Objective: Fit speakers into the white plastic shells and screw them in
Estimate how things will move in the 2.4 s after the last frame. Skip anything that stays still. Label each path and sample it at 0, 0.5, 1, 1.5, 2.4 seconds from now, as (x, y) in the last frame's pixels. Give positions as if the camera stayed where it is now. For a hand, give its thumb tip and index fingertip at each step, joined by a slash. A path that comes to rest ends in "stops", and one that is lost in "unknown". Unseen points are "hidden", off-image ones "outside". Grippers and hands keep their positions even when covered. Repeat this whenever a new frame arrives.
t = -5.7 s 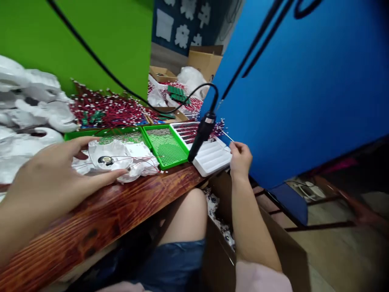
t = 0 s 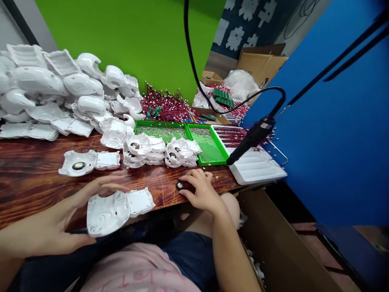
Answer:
white plastic shell: (119, 209) (130, 198) (132, 195) (121, 199) (121, 200)
small round black speaker: (180, 186) (180, 186) (154, 191) (119, 200) (120, 201)
left hand: (100, 230)/(118, 185) (114, 214)/(130, 176) (121, 229)/(118, 178) (126, 218)/(120, 183) (124, 219)/(120, 183)
right hand: (181, 191)/(180, 181) (181, 191)/(180, 183) (156, 196)/(153, 189) (121, 202)/(125, 203) (119, 204)/(123, 205)

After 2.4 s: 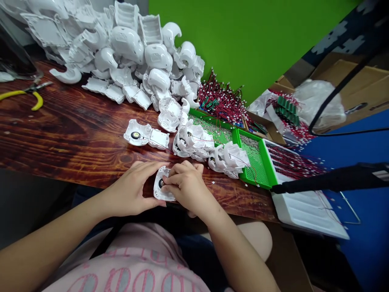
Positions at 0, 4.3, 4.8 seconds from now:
white plastic shell: (165, 183) (152, 126) (152, 126)
small round black speaker: (162, 183) (142, 124) (142, 124)
left hand: (164, 203)/(168, 167) (91, 37)/(77, 35) unknown
right hand: (161, 186)/(163, 187) (202, 184)/(199, 181) (202, 191)/(202, 177)

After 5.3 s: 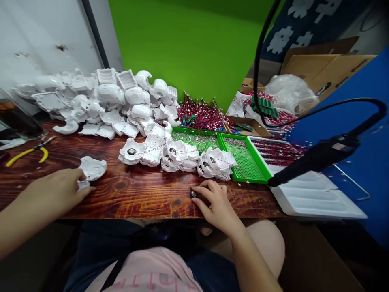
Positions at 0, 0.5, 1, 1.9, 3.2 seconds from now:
white plastic shell: (90, 171) (98, 181) (110, 182) (101, 192) (103, 192)
small round black speaker: (193, 193) (193, 194) (143, 188) (100, 192) hidden
left hand: (92, 183)/(79, 184) (115, 162)/(97, 159) (105, 204)/(95, 160) (108, 205)/(105, 178) (108, 206)/(107, 175)
right hand: (196, 198)/(192, 190) (198, 198)/(194, 192) (146, 194)/(141, 186) (101, 193)/(102, 192) (102, 193)/(105, 194)

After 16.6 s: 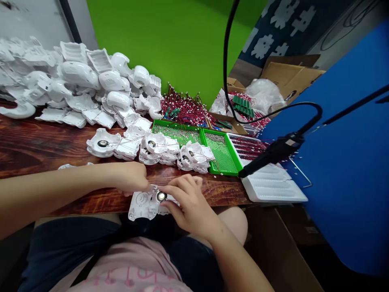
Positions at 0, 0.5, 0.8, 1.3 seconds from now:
white plastic shell: (148, 204) (143, 190) stops
small round black speaker: (161, 195) (150, 189) (141, 193) (142, 193)
left hand: (149, 189)/(137, 192) (147, 193)/(144, 176) (136, 206)/(141, 177) (139, 205)/(142, 182)
right hand: (165, 201)/(161, 190) (151, 193)/(151, 189) (142, 197)/(145, 195) (144, 194)/(146, 193)

